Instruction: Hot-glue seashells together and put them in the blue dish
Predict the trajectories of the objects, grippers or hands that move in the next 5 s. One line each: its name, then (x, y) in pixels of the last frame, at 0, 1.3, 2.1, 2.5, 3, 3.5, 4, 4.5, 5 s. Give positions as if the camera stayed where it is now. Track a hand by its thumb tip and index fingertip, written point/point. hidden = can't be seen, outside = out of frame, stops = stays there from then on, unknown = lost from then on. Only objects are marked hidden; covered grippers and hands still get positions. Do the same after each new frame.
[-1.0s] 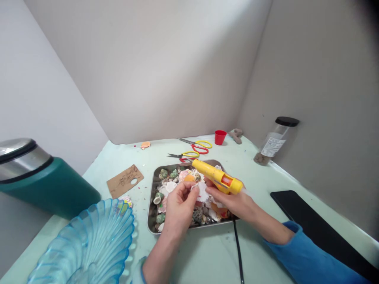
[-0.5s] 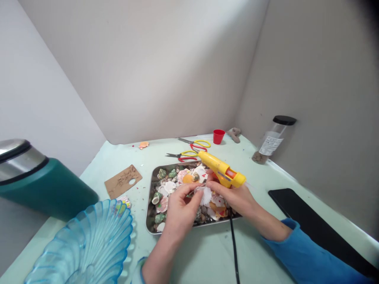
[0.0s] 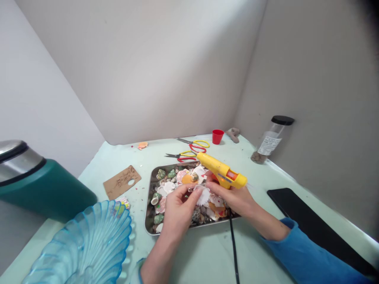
red-and-white striped scallop shell: (203, 194) (202, 195) (201, 201) (203, 198) (199, 191) (199, 188) (204, 191) (203, 185) (204, 187)
left hand: (201, 189)/(201, 186) (209, 193)/(206, 183) (201, 187)/(199, 197) (202, 187)/(204, 187) (199, 186)/(194, 184) (199, 188)/(197, 187) (201, 193)/(204, 190) (203, 191)/(201, 189) (202, 189)/(200, 198)

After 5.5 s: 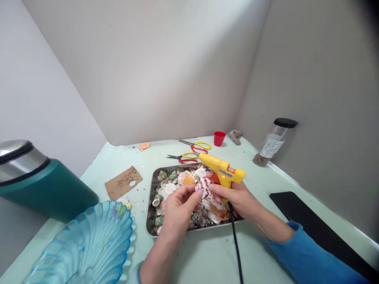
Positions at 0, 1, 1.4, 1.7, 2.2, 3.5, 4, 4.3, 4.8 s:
red-and-white striped scallop shell: (204, 188) (206, 189) (202, 189) (201, 191) (201, 191) (202, 193) (202, 193) (202, 193) (193, 200)
left hand: (206, 191)/(203, 192) (205, 191)/(203, 189) (204, 190)/(202, 192) (202, 188)/(199, 190) (205, 190)/(200, 193) (194, 184)/(192, 189) (196, 186)/(195, 187) (195, 189)/(194, 188) (194, 206)/(196, 198)

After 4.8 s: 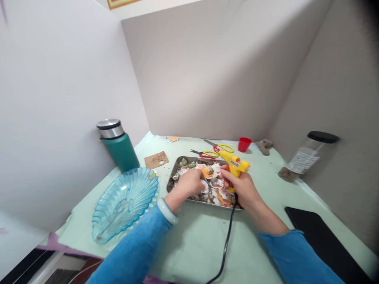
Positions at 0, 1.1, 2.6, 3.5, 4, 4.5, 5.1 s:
yellow hot glue gun: (235, 165) (233, 165) (245, 162) (236, 162) (234, 162) (243, 160) (242, 162)
red-and-white striped scallop shell: (204, 185) (138, 187) (136, 179) stops
left hand: (203, 187)/(206, 182) (140, 191)/(138, 185) (227, 167)/(230, 167) (219, 163)/(218, 173) (222, 168)/(222, 172) unknown
right hand: (220, 170)/(222, 168) (217, 173)/(221, 169) (235, 182)/(238, 178) (224, 165)/(222, 169) (221, 167)/(221, 167) (228, 162)/(229, 165) (228, 163)/(228, 166)

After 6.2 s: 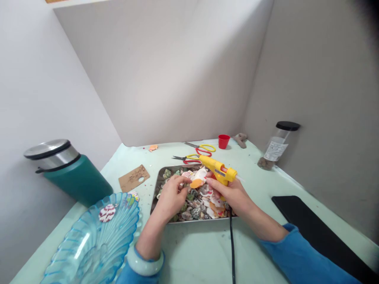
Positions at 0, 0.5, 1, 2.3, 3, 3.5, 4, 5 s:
orange scallop shell: (197, 184) (197, 181) (199, 181) hidden (192, 180) stops
left hand: (186, 187)/(191, 182) (180, 187)/(183, 188) (187, 185)/(189, 185) (196, 195)/(198, 191) (201, 199)/(204, 194) (200, 198)/(201, 200) (201, 199)/(204, 192) (197, 185)/(199, 184)

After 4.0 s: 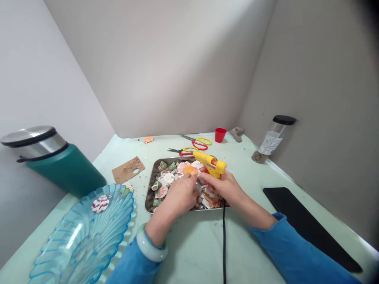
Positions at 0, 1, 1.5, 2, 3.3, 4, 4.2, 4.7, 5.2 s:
yellow hot glue gun: (211, 164) (211, 165) (215, 163) hidden (216, 167) (220, 165) (221, 163) (215, 164) (205, 182)
small round whitish shell: (197, 178) (199, 177) (201, 174) hidden (192, 178) (198, 181) (200, 181) (184, 173) (178, 175)
left hand: (195, 190)/(199, 184) (192, 177)/(194, 176) (189, 184)/(192, 174) (188, 177)/(186, 174) (196, 177)/(194, 176) (198, 178)/(200, 175) (200, 179)/(198, 180) (187, 175)/(184, 175) (181, 172)/(178, 173)

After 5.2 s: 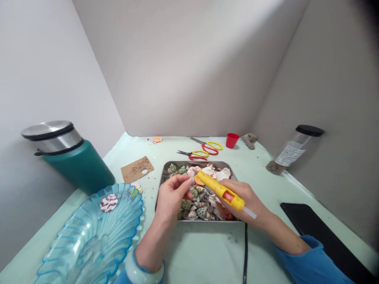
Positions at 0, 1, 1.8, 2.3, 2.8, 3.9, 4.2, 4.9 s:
yellow hot glue gun: (221, 191) (218, 195) (217, 200) (217, 201) (217, 199) (217, 200) (217, 197) (217, 200)
right hand: (219, 198)/(219, 199) (218, 201)/(222, 204) (215, 203)/(220, 204) (215, 203)/(217, 204) (215, 202)/(215, 200) (215, 204)/(213, 199) (216, 201)/(215, 198) (215, 204)/(212, 197)

